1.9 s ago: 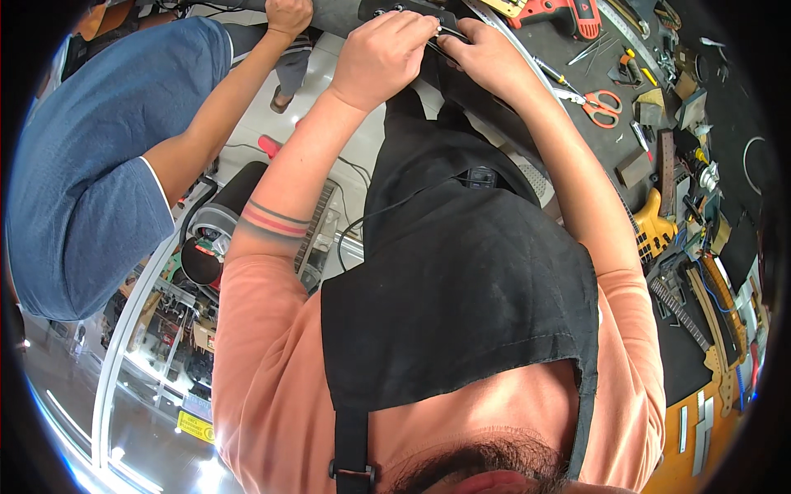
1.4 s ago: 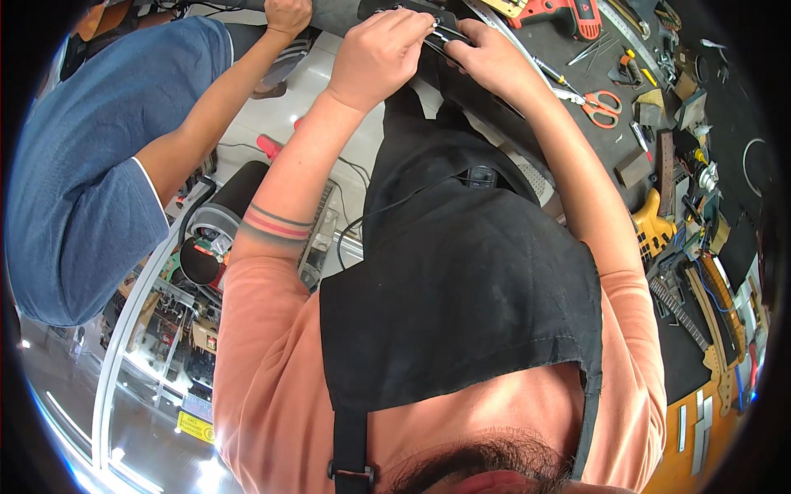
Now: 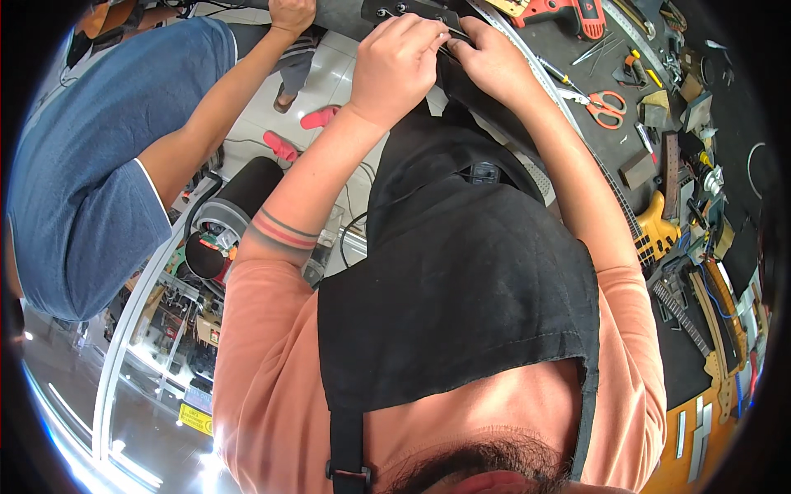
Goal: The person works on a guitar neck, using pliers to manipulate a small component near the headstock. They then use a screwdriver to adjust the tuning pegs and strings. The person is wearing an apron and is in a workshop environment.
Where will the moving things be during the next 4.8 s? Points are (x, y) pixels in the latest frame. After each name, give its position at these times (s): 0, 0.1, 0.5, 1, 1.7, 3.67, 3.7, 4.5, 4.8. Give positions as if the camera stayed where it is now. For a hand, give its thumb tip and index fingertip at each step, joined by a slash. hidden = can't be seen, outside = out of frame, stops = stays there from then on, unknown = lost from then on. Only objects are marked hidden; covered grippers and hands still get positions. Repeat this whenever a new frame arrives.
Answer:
left hand: (441, 33)/(443, 29) (441, 33)/(442, 30) (454, 38)/(453, 35) (446, 43)/(446, 35) (431, 68)/(435, 58) (465, 12)/(458, 6) (465, 12)/(459, 3) (422, 78)/(425, 70) (437, 41)/(441, 28)
right hand: (451, 41)/(456, 33) (451, 41)/(456, 33) (455, 47)/(454, 31) (460, 59)/(454, 24) (457, 43)/(460, 29) (477, 49)/(477, 45) stops

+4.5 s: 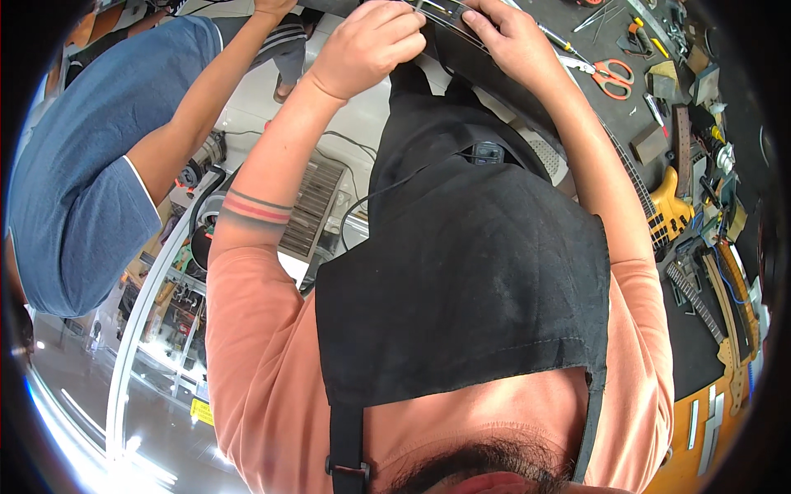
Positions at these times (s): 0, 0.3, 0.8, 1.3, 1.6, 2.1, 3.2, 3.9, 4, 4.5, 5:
left hand: (412, 46)/(413, 37) (423, 7)/outside outside outside (423, 19)/(435, 9) (411, 24)/(435, 2) outside (412, 52)/(414, 43) (412, 52)/(414, 42) (412, 51)/(410, 42) outside
right hand: (469, 16)/(471, 14) (470, 16)/(471, 13) (472, 15)/(472, 13) (474, 13)/(473, 11) (474, 13)/(471, 10) (474, 12)/(474, 11) (476, 13)/(475, 12) (476, 13)/(476, 12) (476, 13)/(476, 12) (437, 6)/(460, 5) (469, 3)/(476, 9)

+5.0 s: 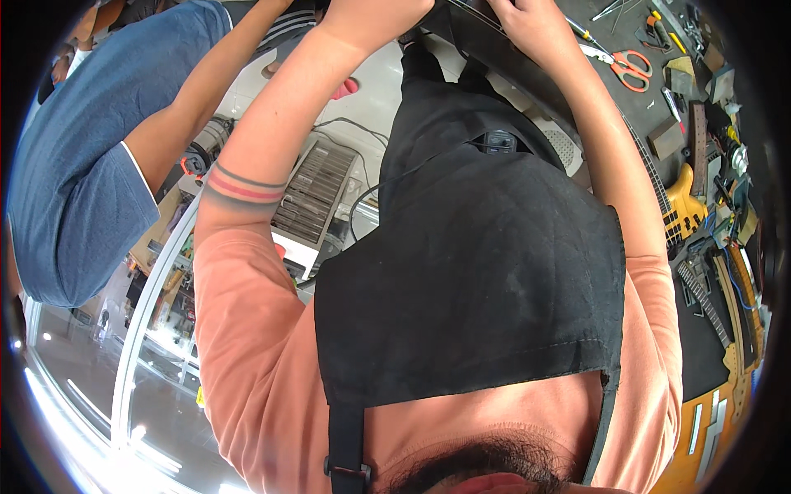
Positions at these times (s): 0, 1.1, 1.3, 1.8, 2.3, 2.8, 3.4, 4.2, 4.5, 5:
left hand: outside (430, 27)/(431, 21) (423, 34)/(427, 26) outside outside outside outside outside outside outside
right hand: outside outside outside outside outside outside outside (479, 12)/(500, 5) (481, 13)/(503, 10) (456, 2)/(492, 1)

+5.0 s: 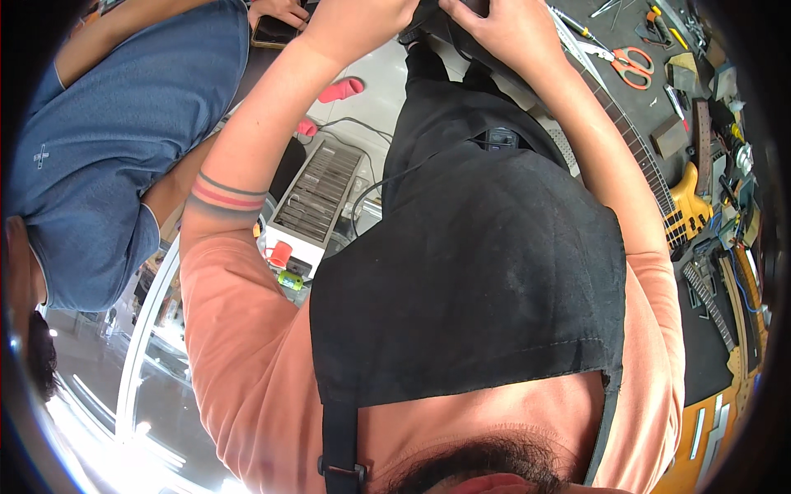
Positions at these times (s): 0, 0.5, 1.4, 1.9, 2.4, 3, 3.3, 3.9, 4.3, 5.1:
yellow wooden bass guitar: (684, 206) (682, 209) (683, 208) (685, 205) (684, 207) (682, 208) (682, 209) (684, 207) (687, 207) (718, 290)
left hand: outside outside outside (423, 28)/(429, 24) outside outside outside outside (422, 29)/(436, 23) (462, 48)/(469, 40)
right hand: (451, 4)/(487, 1) (466, 15)/(499, 11) (467, 16)/(499, 13) outside/(482, 1) (454, 5)/(489, 9) (459, 8)/(493, 11) (459, 9)/(492, 12) (460, 11)/(494, 11) (461, 19)/(490, 4) unknown

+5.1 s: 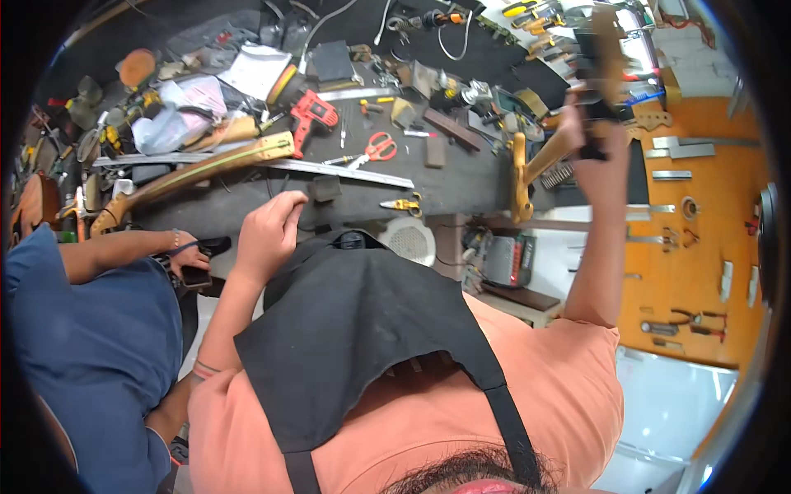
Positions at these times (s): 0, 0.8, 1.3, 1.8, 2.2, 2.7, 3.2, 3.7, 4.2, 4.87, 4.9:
yellow wooden bass guitar: (544, 158) (437, 148) (458, 192) stops
white plastic stool: (409, 242) (409, 242) (409, 242) (409, 242) (409, 242) (409, 242) (409, 242) (409, 242) (409, 242) (403, 255) (400, 257)
left hand: (301, 208)/(301, 203) (240, 203)/(252, 202) (225, 228)/(232, 226) (223, 221)/(229, 219) (219, 222)/(225, 221) (291, 248)/(304, 246) (378, 279)/(367, 281) (392, 287)/(383, 290) (421, 297)/(409, 298) (375, 288)/(375, 281) (374, 287)/(374, 281)
right hand: (565, 118)/(576, 98) (452, 152)/(458, 128) (319, 207)/(315, 189) (381, 131)/(328, 141) (479, 411)/(391, 391) (364, 295)/(363, 299) (383, 258)/(376, 238) (403, 293)/(395, 264) (427, 301)/(431, 267) (435, 274)/(434, 262) (430, 268)/(433, 255)

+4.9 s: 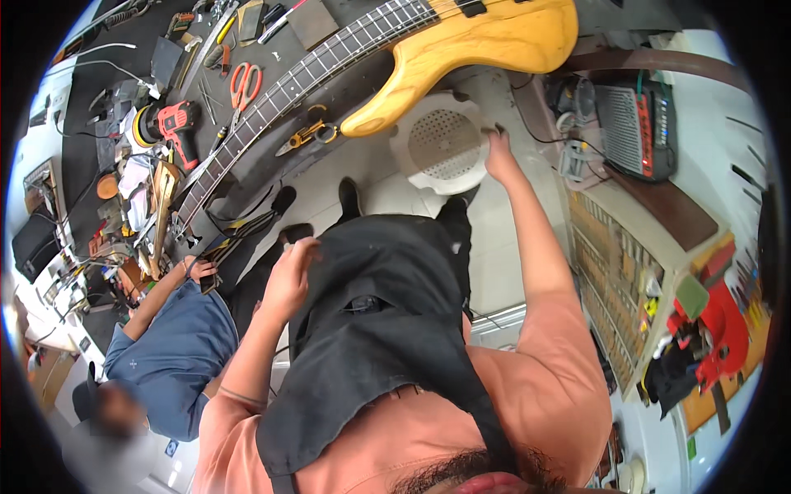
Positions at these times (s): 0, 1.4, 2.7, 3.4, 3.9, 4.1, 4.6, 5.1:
yellow wooden bass guitar: (381, 26) (381, 26) (342, 52) stops
left hand: (310, 260)/(312, 250) (168, 230)/(160, 224) (169, 216)/(168, 213) (190, 240)/(183, 242) (198, 239)/(192, 240) (193, 241)/(186, 242) (171, 223)/(164, 217) (169, 215)/(163, 209)
right hand: (484, 148)/(483, 127) (306, 166)/(293, 146) (209, 210)/(190, 196) stops

